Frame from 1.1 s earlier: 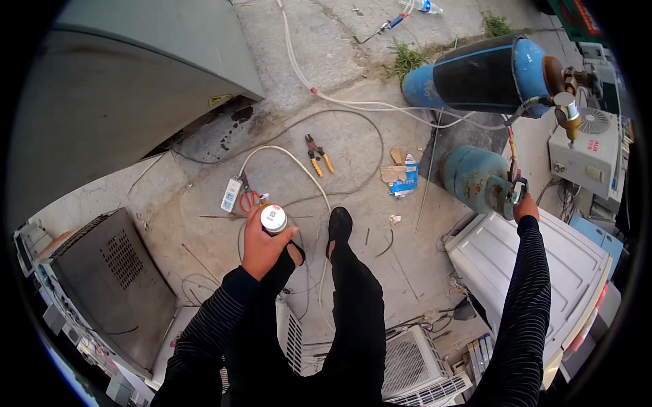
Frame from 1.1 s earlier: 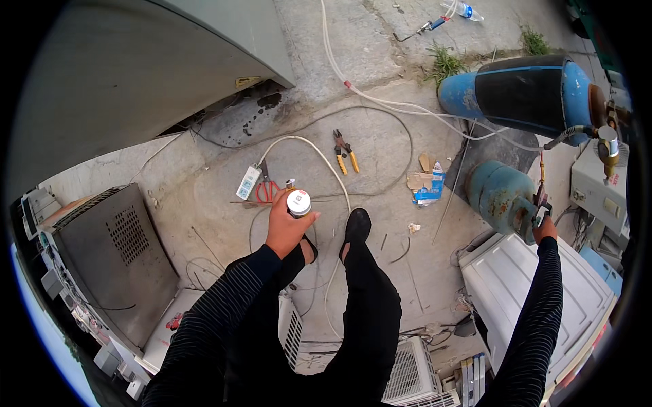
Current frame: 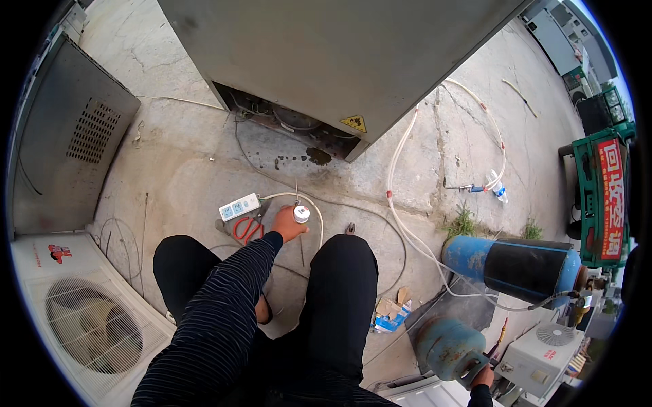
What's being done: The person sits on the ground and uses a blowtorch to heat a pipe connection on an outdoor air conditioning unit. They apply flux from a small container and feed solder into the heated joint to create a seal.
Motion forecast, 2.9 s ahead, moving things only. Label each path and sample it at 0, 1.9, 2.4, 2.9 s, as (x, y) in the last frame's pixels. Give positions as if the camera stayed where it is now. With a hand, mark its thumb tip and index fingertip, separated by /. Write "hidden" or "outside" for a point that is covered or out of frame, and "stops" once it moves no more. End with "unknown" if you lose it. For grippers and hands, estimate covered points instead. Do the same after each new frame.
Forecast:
small white-lidded flux container: (302, 214) (282, 221) stops
left hand: (307, 227)/(300, 211) (260, 232)/(254, 210) (267, 235)/(264, 226) (288, 258)/(288, 250)

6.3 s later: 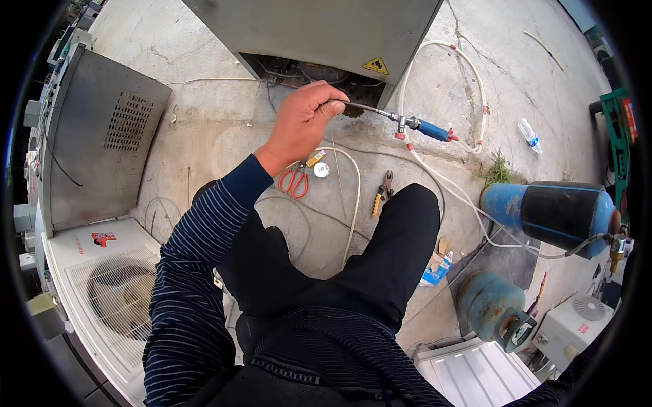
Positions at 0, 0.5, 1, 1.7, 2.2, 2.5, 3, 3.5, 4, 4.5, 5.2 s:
yellow lighter: (315, 159) (315, 159) (323, 158) (305, 117) (303, 115) (300, 114) (296, 111) (295, 110) (291, 108) (276, 111) (278, 115)
blue-handled gas torch with hoses: (407, 122) (367, 134) (354, 150) (349, 137) (331, 133) (321, 128) (316, 122) (317, 119) (323, 120) (303, 123) (294, 123)
left hand: (343, 106)/(345, 102) (343, 113)/(345, 108) (321, 165)/(317, 160) (308, 122)/(312, 125) (299, 100)/(307, 124) (294, 106)/(305, 120) (290, 105)/(301, 116) (289, 104)/(300, 115) (280, 100)/(295, 113) (269, 107)/(282, 116) (275, 111)/(285, 119)

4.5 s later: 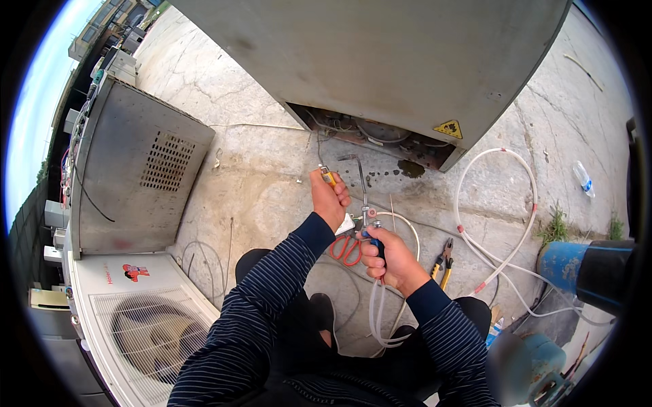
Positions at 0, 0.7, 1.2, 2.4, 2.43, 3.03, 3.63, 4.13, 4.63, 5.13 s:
yellow lighter: (328, 176) (331, 181) (334, 179) (333, 178) (333, 178) (334, 176) (337, 176) (338, 175) (338, 178) (350, 219)
blue-handled gas torch with hoses: (368, 218) (363, 219) (369, 217) (366, 218) (366, 218) (365, 218) (364, 219) (363, 218) (367, 216) (389, 217)
left hand: (319, 167)/(334, 180) (325, 173)/(337, 183) (326, 171)/(339, 181) (326, 169)/(339, 180) (326, 169)/(339, 180) (327, 168)/(340, 178) (329, 167)/(343, 178) (330, 166)/(344, 177) (329, 170)/(344, 180) (351, 221)/(353, 226)
right hand: (371, 228)/(362, 237) (373, 215)/(354, 233) (364, 225)/(361, 235) (363, 226)/(361, 235) (363, 226)/(362, 235) (362, 221)/(358, 239) (375, 209)/(356, 237) (380, 205)/(358, 238) (380, 207)/(358, 233) (393, 220)/(388, 231)

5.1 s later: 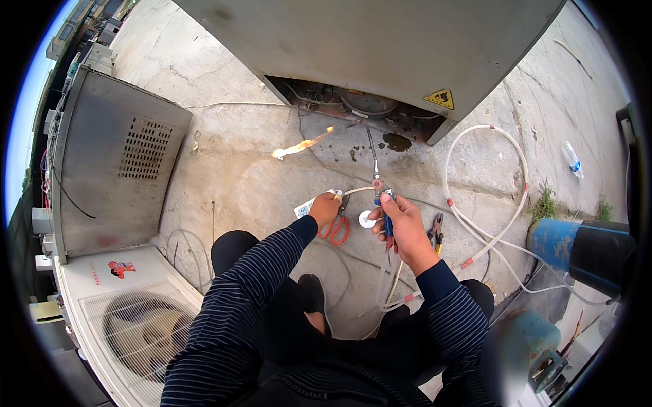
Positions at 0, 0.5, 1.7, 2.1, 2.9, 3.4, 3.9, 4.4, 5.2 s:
yellow lighter: (336, 195) (351, 236) hidden hidden hidden (354, 235) stops
blue-handled gas torch with hoses: (380, 191) (426, 192) (399, 181) (397, 179) (401, 182) (433, 177) (428, 176) (437, 172) (435, 167)
thin brazing rod: (381, 190) (381, 190) (381, 190) (381, 190) (381, 190) (381, 190) (381, 190) (381, 190) (390, 227)
left hand: (338, 198)/(340, 202) (349, 239)/(345, 237) (409, 182)/(404, 170) (405, 178)/(402, 169) (408, 179)/(405, 166) (383, 184)/(376, 175) (369, 229)/(361, 221) (352, 231)/(349, 205) (391, 234)/(383, 237)
right hand: (384, 194)/(379, 206) (424, 200)/(418, 208) (401, 193)/(398, 205) (396, 190)/(394, 202) (399, 191)/(397, 203) (431, 182)/(423, 188) (424, 183)/(420, 189) (434, 176)/(428, 183) (430, 172)/(429, 187)

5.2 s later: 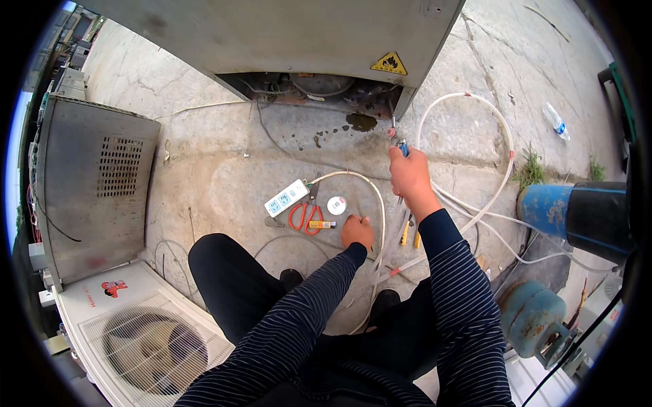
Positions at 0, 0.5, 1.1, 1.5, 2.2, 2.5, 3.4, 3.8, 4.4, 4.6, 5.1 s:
blue-handled gas torch with hoses: (397, 141) (389, 137) (387, 139) stops
thin brazing rod: (361, 212) (345, 203) (261, 135) (274, 122) (291, 119) (293, 119) (296, 119) stops
left hand: (367, 219)/(359, 222) (360, 227)/(354, 229) (314, 111)/(317, 109) (314, 110)/(317, 106) (322, 109)/(327, 104) (322, 109)/(327, 104) (322, 109)/(327, 104) (321, 109)/(326, 104) (323, 110)/(326, 104) stops

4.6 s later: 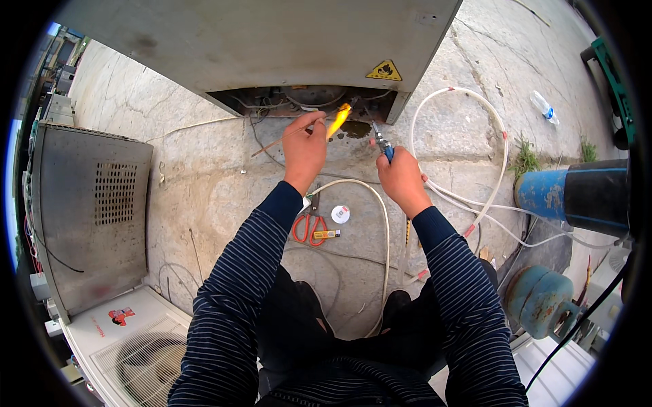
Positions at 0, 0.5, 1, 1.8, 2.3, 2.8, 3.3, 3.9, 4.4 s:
thin brazing rod: (296, 130) (299, 134) (314, 142) (346, 162) (347, 163) stops
left hand: (321, 120)/(324, 115) (325, 123)/(326, 118) (333, 134)/(335, 127) (351, 157)/(357, 141) stops

